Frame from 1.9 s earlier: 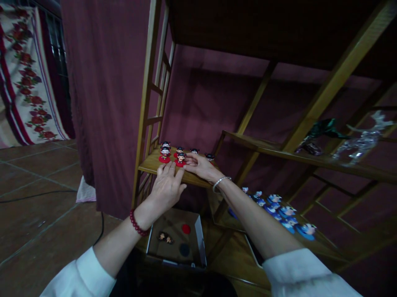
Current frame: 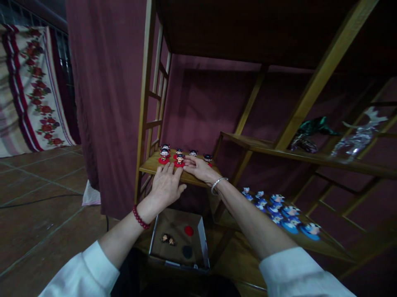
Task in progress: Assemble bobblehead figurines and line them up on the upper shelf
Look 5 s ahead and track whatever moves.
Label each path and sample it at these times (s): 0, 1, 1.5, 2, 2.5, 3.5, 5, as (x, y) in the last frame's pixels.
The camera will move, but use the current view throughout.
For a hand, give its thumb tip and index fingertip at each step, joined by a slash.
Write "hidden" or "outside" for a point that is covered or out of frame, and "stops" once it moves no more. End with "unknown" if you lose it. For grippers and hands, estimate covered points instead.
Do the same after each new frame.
round dark base: (187, 252) (187, 252) (187, 252) (187, 252) (187, 252) (185, 251) (180, 248)
left hand: (184, 185)/(182, 170) (186, 186)/(184, 162) (182, 184)/(183, 165) (181, 195)/(188, 181) (180, 209)/(188, 201) (178, 266)/(176, 257) (176, 273)/(174, 262)
right hand: (182, 168)/(181, 158) (182, 169)/(181, 158) (184, 168)/(184, 158) (193, 173)/(190, 166) (189, 201)/(181, 196) (186, 248)/(182, 242) (178, 257)/(179, 248)

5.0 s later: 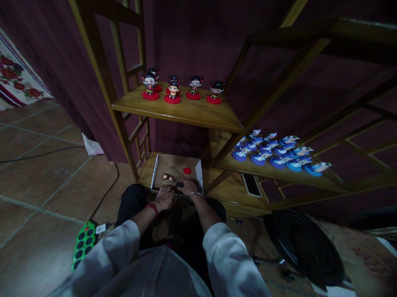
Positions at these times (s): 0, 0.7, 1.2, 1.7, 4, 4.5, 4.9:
round red base: (187, 171) (187, 171) (185, 169) hidden hidden (165, 182) (170, 179)
black-hatted bobblehead figurine: (171, 179) (171, 179) (171, 179) (171, 179) (171, 178) (174, 178) (178, 173)

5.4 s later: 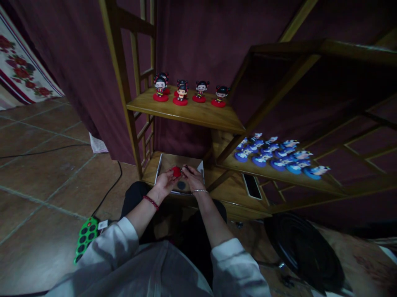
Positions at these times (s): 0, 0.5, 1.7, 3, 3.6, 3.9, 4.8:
round red base: (177, 172) (178, 166) (181, 161) stops
black-hatted bobblehead figurine: (185, 168) (188, 164) (190, 157) stops
left hand: (174, 172)/(175, 167) (175, 166)/(177, 160) (180, 161)/(181, 157) (182, 162)/(184, 161) (181, 161)/(182, 160) (181, 161)/(182, 160) (184, 164)/(182, 156)
right hand: (183, 168)/(183, 166) (187, 165)/(187, 161) (188, 160)/(188, 154) (190, 163)/(187, 155) (188, 162)/(185, 156) stops

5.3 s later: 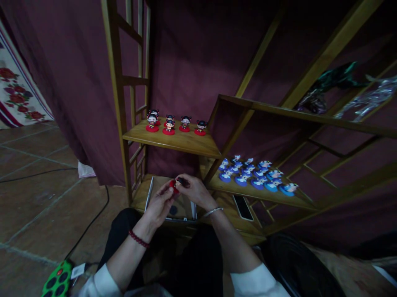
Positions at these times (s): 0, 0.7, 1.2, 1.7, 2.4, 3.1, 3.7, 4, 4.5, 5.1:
round red base: (174, 186) (174, 188) (174, 189) (174, 187) (174, 185) (177, 181) (178, 182) (179, 180) (180, 172) (185, 153)
black-hatted bobblehead figurine: (181, 182) (179, 183) (179, 182) (178, 181) (177, 178) (179, 175) (180, 175) (181, 173) (181, 165) (188, 146)
left hand: (174, 188)/(173, 182) (173, 189)/(173, 184) (172, 189)/(173, 185) (172, 187)/(173, 181) (172, 185)/(173, 178) (174, 184)/(175, 175) (176, 183)/(175, 174) (177, 183)/(175, 174) (176, 176)/(174, 166) (179, 158)/(180, 150)
right hand: (177, 185)/(175, 182) (177, 186)/(174, 180) (176, 186)/(173, 180) (176, 185)/(173, 176) (178, 184)/(175, 172) (178, 186)/(176, 172) (178, 188)/(176, 170) (179, 186)/(178, 169) (178, 178)/(179, 161) (184, 158)/(186, 140)

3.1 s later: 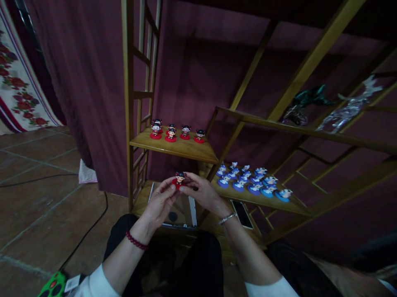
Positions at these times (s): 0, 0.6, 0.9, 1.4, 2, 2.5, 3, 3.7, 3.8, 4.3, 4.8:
round red base: (178, 184) (180, 184) (181, 182) (181, 174) (186, 158) (188, 153) (189, 146) (186, 143) stops
black-hatted bobblehead figurine: (180, 178) (181, 178) (182, 176) (183, 168) (189, 151) (190, 145) (191, 140) (188, 137) stops
left hand: (176, 186)/(176, 178) (177, 185)/(177, 177) (179, 185)/(176, 177) (178, 178)/(176, 170) (181, 162)/(182, 155) (182, 158)/(187, 147) (185, 159)/(191, 147) (188, 156)/(188, 147) stops
right hand: (180, 188)/(178, 175) (179, 189)/(178, 173) (180, 188)/(179, 173) (180, 180)/(180, 165) (185, 162)/(187, 146) (186, 154)/(188, 142) (187, 148)/(189, 139) (185, 144)/(186, 135) stops

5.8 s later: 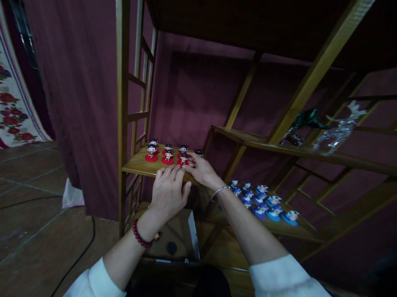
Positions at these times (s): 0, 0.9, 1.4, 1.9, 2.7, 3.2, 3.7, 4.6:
left hand: (190, 183)/(187, 172) (189, 184)/(188, 172) (187, 186)/(187, 173) (183, 195)/(186, 180) (174, 220)/(177, 208) (166, 241)/(170, 231) (159, 254)/(162, 237) (158, 252)/(160, 235)
right hand: (183, 167)/(183, 155) (183, 167)/(185, 156) (186, 167)/(188, 156) (196, 178)/(193, 171) (176, 217)/(171, 211) (171, 234)/(165, 228) (173, 249)/(170, 239) (169, 252)/(167, 245)

